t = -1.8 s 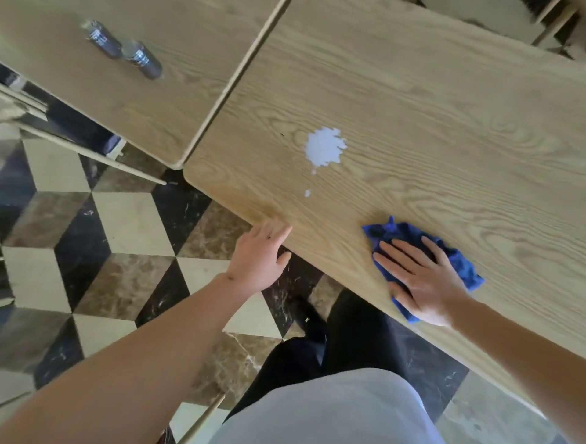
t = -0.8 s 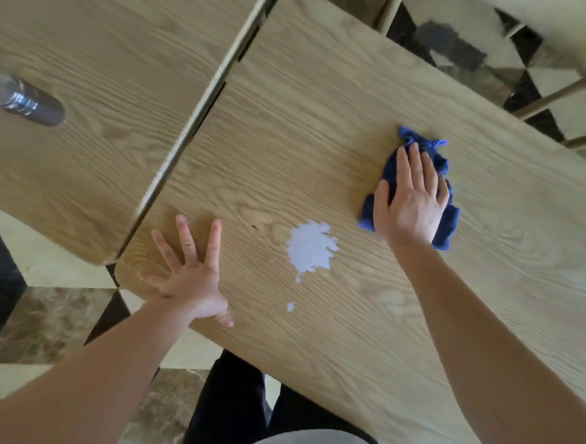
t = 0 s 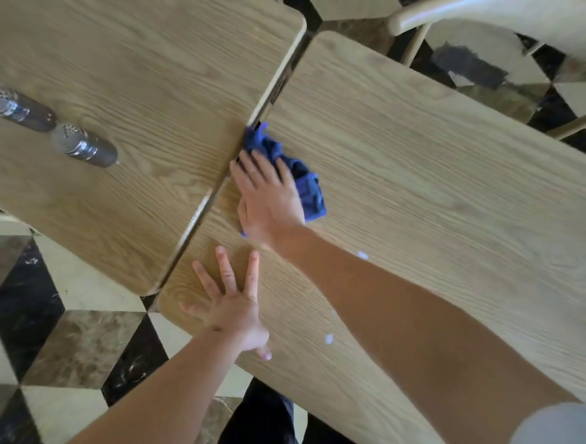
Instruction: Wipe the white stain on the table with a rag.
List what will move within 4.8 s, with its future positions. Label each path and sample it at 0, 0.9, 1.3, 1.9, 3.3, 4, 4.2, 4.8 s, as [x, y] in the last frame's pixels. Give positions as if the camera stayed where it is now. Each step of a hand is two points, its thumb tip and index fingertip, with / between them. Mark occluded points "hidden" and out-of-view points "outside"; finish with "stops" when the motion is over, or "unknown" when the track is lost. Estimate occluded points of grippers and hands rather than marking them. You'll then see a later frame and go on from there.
blue rag: [282, 179] [341, 290] [379, 235] [331, 319] [461, 161] [532, 291] [488, 199] [302, 167]
right hand: [245, 202]/[240, 166] [326, 309]/[315, 278] [337, 250]/[341, 213] [299, 349]/[295, 313] [415, 147]/[444, 126] [485, 278]/[511, 250] [445, 189]/[468, 161] [261, 189]/[265, 154]

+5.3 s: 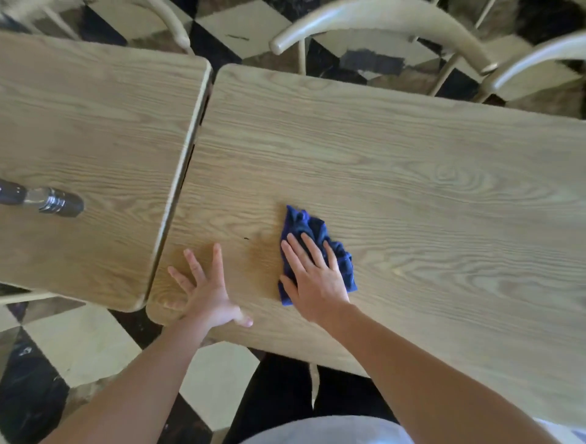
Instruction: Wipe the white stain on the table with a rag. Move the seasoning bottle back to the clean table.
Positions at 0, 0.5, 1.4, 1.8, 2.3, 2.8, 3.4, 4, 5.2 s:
blue rag: [313, 253] [348, 302] [459, 364] [546, 378] outside outside outside outside hidden
left hand: [254, 327]/[217, 243] [263, 329]/[246, 273] [410, 379]/[424, 330] [534, 421]/[518, 357] [578, 414]/[582, 354] outside outside outside outside
right hand: [284, 277]/[288, 243] [312, 328]/[332, 284] [437, 393]/[460, 345] [527, 405]/[551, 363] outside outside outside outside outside

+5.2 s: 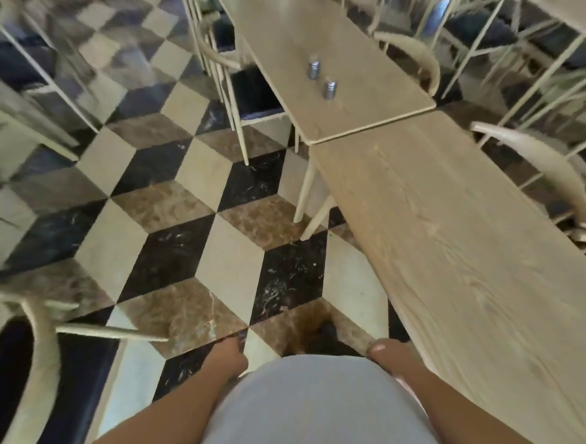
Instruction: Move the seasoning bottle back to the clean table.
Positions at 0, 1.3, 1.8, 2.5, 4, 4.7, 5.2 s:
seasoning shaker with metal lid: [314, 69] [314, 69] [314, 69] [314, 69] [312, 77] [311, 108] [284, 155]
seasoning shaker with metal lid: [331, 89] [331, 89] [331, 89] [331, 89] [314, 108] [275, 152] [246, 197]
left hand: [243, 360]/[237, 363] [224, 196]/[226, 195] [195, 137]/[195, 141] [249, 85]/[250, 87] [309, 74]/[314, 77] [304, 108]/[312, 102] [275, 153]/[287, 154]
right hand: [373, 352]/[370, 357] [305, 199]/[306, 200] [264, 126]/[262, 129] [308, 97]/[307, 92] [308, 95]/[316, 103] [279, 133]/[273, 149] [246, 179]/[248, 195]

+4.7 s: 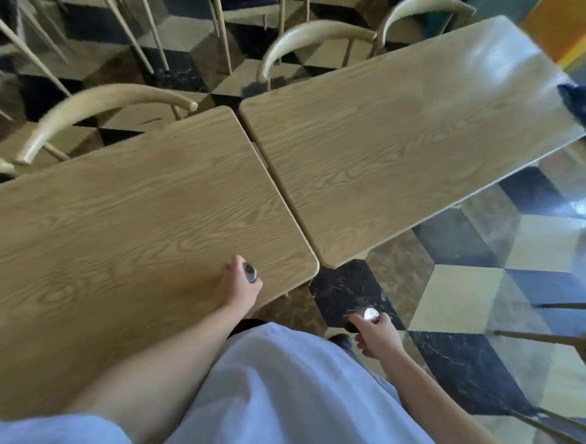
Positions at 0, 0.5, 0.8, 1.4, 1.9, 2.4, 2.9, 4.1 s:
seasoning shaker with metal lid: [248, 273] [357, 306] [420, 299] [491, 246] [483, 216] [496, 210] [463, 170] [416, 117]
seasoning shaker with metal lid: [364, 318] [467, 345] [500, 363] [563, 333] outside [576, 222] [533, 154] [452, 97]
left hand: [259, 282]/[247, 271] [364, 318]/[360, 299] [428, 313]/[426, 294] [495, 258]/[495, 245] [496, 230]/[485, 215] [510, 212]/[491, 204] [477, 173]/[460, 166] [427, 115]/[417, 116]
right hand: [349, 314]/[366, 322] [462, 347]/[472, 341] [494, 362]/[504, 363] [558, 322]/[567, 329] outside [577, 224]/[581, 227] [532, 155]/[538, 156] [454, 97]/[462, 92]

